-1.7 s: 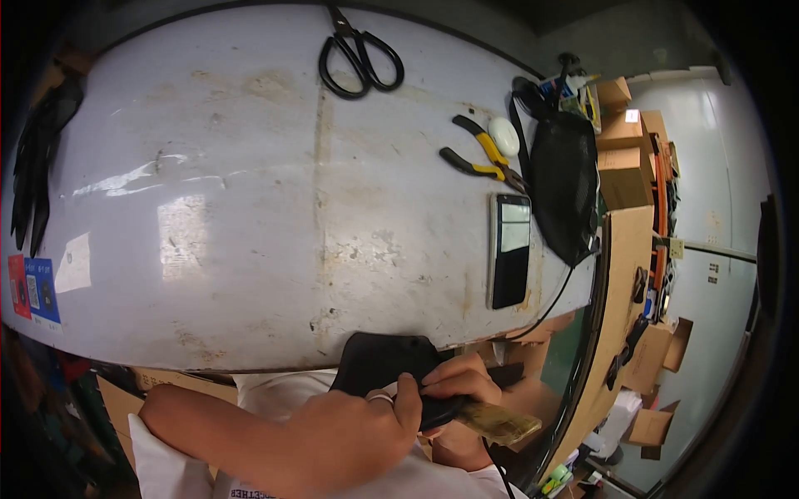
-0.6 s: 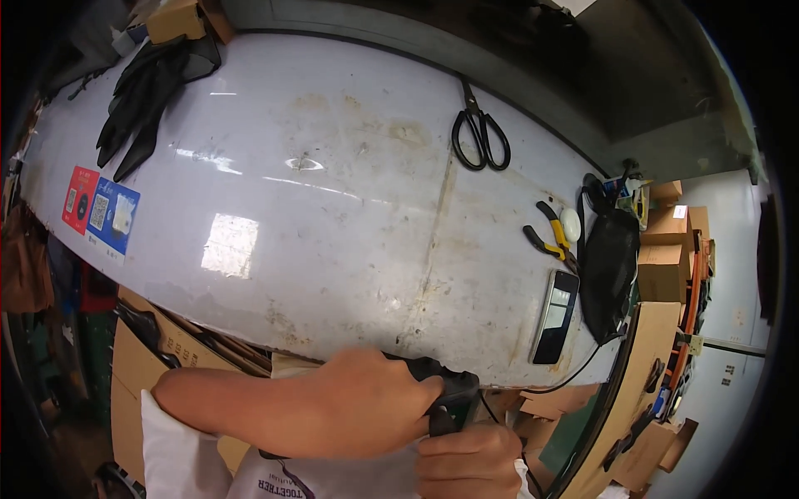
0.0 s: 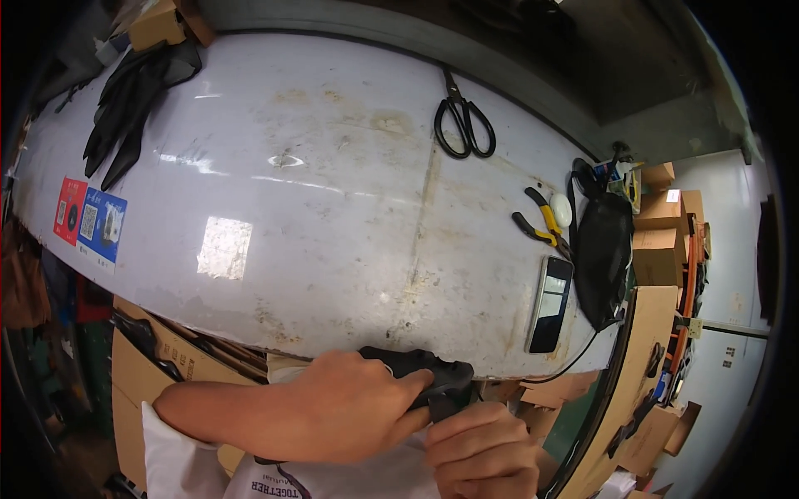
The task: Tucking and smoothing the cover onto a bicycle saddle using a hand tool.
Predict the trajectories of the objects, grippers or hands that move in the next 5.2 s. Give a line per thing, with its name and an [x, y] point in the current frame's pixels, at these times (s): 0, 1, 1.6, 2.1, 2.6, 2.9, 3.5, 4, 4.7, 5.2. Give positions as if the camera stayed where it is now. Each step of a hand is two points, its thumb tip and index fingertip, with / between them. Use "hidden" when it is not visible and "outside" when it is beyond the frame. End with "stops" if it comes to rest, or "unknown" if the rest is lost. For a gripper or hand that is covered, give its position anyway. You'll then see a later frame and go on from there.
black covered bicycle saddle: [431, 377] [410, 374] [413, 391] [458, 356] [479, 349] [454, 364] [443, 375] [352, 409] [382, 380] [374, 387]
tape-wrapped tucking tool: hidden [442, 407] [418, 431] [384, 441] [401, 441] [480, 436] [558, 434] [494, 455] [384, 371] [391, 354]
left hand: [415, 416]/[420, 376] [382, 423]/[409, 371] [343, 462]/[369, 416] [385, 425]/[425, 366] [420, 427]/[451, 359] [394, 443]/[419, 378] [361, 441]/[407, 385] [381, 418]/[402, 378] [411, 385]/[410, 369] [398, 387]/[401, 382]
right hand: outside/[462, 490] outside/[456, 487] outside outside outside/[455, 498] [496, 485]/[482, 462] [532, 462]/[539, 421] outside/[514, 446] [394, 487]/[405, 467] [415, 491]/[423, 458]

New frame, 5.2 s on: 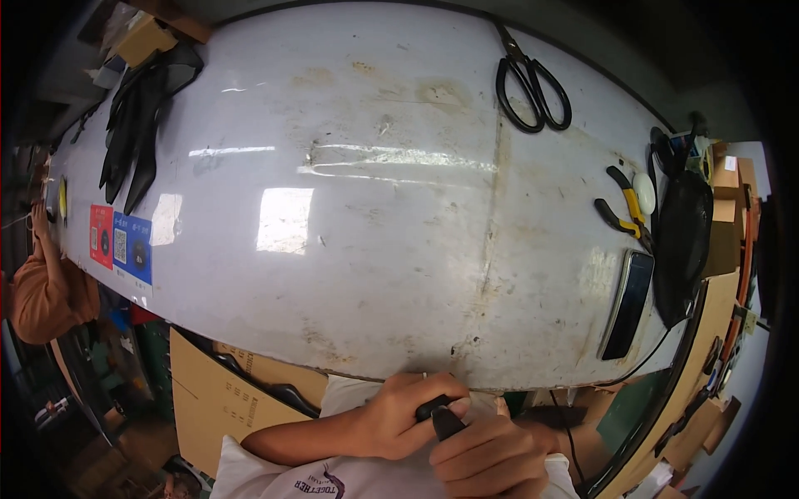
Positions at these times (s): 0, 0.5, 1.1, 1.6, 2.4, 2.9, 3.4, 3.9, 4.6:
black covered bicycle saddle: [432, 407] [434, 405] [444, 397] [447, 412] outside [423, 415] [472, 445] outside [707, 382]
tape-wrapped tucking tool: [448, 424] [463, 411] [462, 405] [525, 425] [517, 240] stops
left hand: [458, 408]/[462, 401] [454, 411]/[459, 403] [442, 406]/[459, 378] [438, 399]/[458, 386] outside [409, 362]/[373, 271] [465, 387]/[411, 304] [420, 346]/[379, 307] [358, 233]/[357, 199]
right hand: outside outside outside/[465, 484] outside/[517, 488] [441, 399]/[427, 366] [488, 365]/[495, 353] [464, 391]/[484, 372] [456, 428]/[484, 384] [673, 409]/[677, 393]

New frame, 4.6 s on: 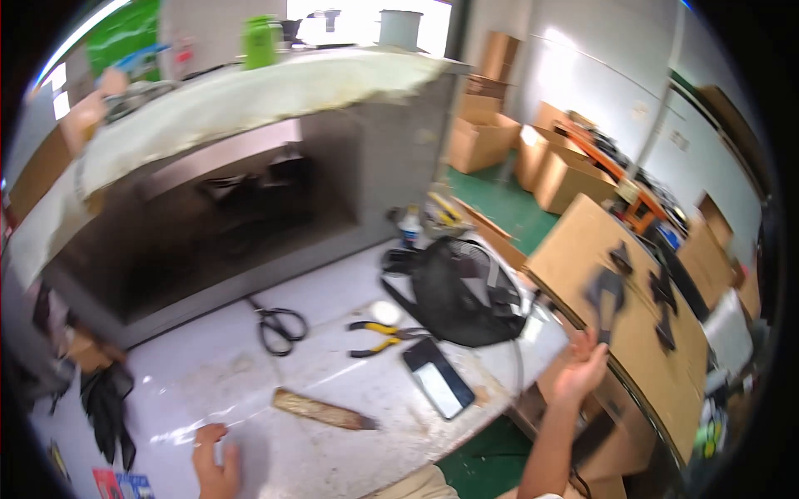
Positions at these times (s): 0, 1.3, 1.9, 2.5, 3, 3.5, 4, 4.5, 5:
black covered bicycle saddle: [605, 297] [613, 253] stops
black saddle cover: hidden [92, 404] [117, 403] [328, 431] [318, 439] [275, 268] [238, 249] stops
black saddle cover: hidden hidden [234, 237] [234, 237] [252, 236] [185, 395] stops
glossy black bicycle saddle base: hidden hidden hidden hidden hidden hidden hidden [246, 172] [206, 271]
left hand: [235, 450]/[227, 435] [91, 380]/[86, 370] [123, 416]/[115, 401] [223, 319]/[218, 299] [246, 248]/[248, 239] [199, 366]/[222, 371] [198, 359]/[219, 374] [204, 362]/[227, 377] [190, 354]/[218, 358]
right hand: [604, 347]/[593, 338] [348, 460]/[342, 446] [320, 460]/[310, 438] [383, 407]/[386, 380] [380, 416]/[378, 402] [349, 237]/[337, 244] [283, 223]/[282, 212] [237, 198]/[233, 185] [242, 292]/[237, 266]

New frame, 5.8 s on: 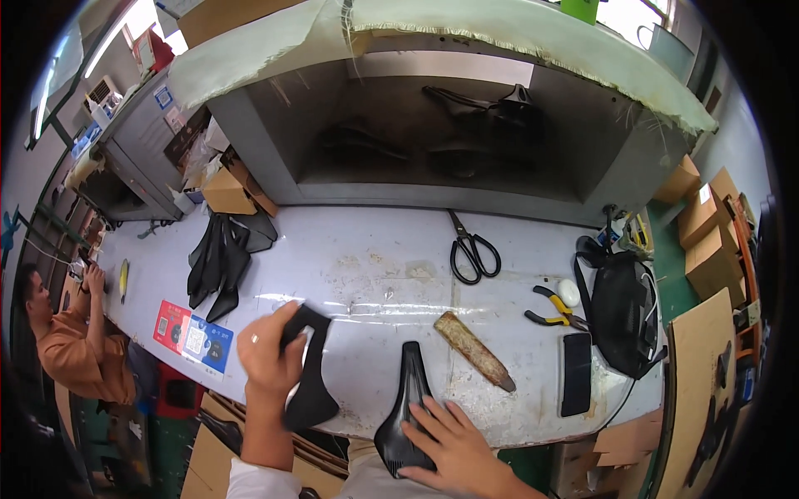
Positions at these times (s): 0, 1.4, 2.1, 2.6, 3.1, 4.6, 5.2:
black saddle cover: [308, 372] [442, 412] [412, 382] [415, 380] [422, 383] [421, 403] [426, 401]
glossy black bicycle saddle base: [407, 418] [420, 401] [420, 406] [420, 404] [426, 405] [424, 424] [428, 415]
left hand: [304, 331]/[294, 305] [427, 434]/[427, 392] [410, 385]/[413, 351] [411, 399]/[416, 359] [418, 408]/[416, 367] [415, 397]/[420, 363] [423, 376]/[426, 334]
right hand: [405, 465]/[409, 423] [438, 412]/[452, 398] [444, 394]/[437, 361] [441, 405]/[436, 369] [436, 417]/[440, 374] [441, 408]/[439, 366] [445, 407]/[453, 363]

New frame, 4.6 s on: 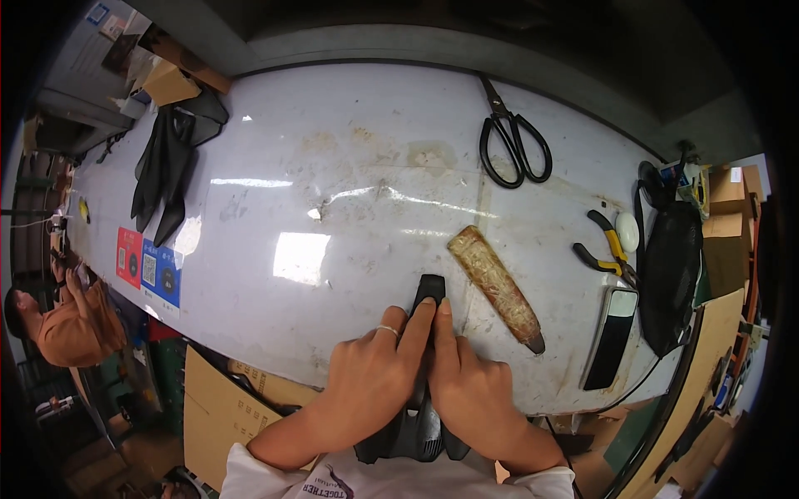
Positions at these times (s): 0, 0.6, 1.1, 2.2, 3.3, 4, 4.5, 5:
black saddle cover: [421, 380] [429, 368] [430, 366] [433, 364] [425, 354] [426, 351] [398, 415] [416, 440]
glossy black bicycle saddle base: [421, 389] [428, 375] [429, 371] [430, 369] [425, 359] [425, 356] [398, 419] [416, 443]
left hand: [412, 347]/[423, 302] [425, 316]/[435, 258] [427, 308]/[440, 251] [424, 330]/[440, 269] [397, 441]/[397, 368] [397, 424]/[398, 365] [373, 400]/[397, 393] [405, 436]/[405, 437]
right hand: [445, 361]/[449, 306] [451, 363]/[468, 304] [446, 460]/[450, 444] [430, 441]/[456, 384] [427, 433]/[452, 377] [423, 433]/[453, 378] [428, 484]/[435, 446] [466, 445]/[450, 419]

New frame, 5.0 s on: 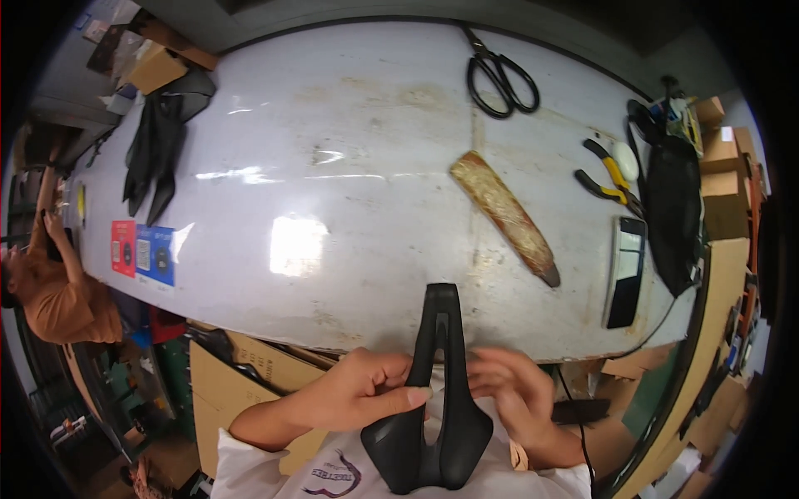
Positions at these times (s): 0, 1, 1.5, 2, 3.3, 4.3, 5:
tape-wrapped tucking tool: [506, 216] [506, 216] [506, 216] [506, 216] [585, 381] [490, 371] [479, 373]
black saddle cover: [434, 397] [458, 409] [458, 323] [450, 382] [435, 396] [445, 394] [445, 389]
glossy black bicycle saddle base: [434, 399] [458, 412] [458, 323] [450, 382] [435, 396] [445, 394] [445, 389]
left hand: [421, 393]/[421, 396] [447, 417]/[439, 413] [392, 314]/[410, 276] [446, 363]/[454, 303] [489, 366]/[488, 349] [464, 369]/[484, 343] [453, 370]/[476, 348]
right hand: [490, 394]/[469, 368] [464, 448]/[466, 435] [484, 361]/[477, 348] [491, 341]/[490, 283] [548, 391]/[562, 362] [455, 477]/[475, 446] [472, 459]/[476, 446]

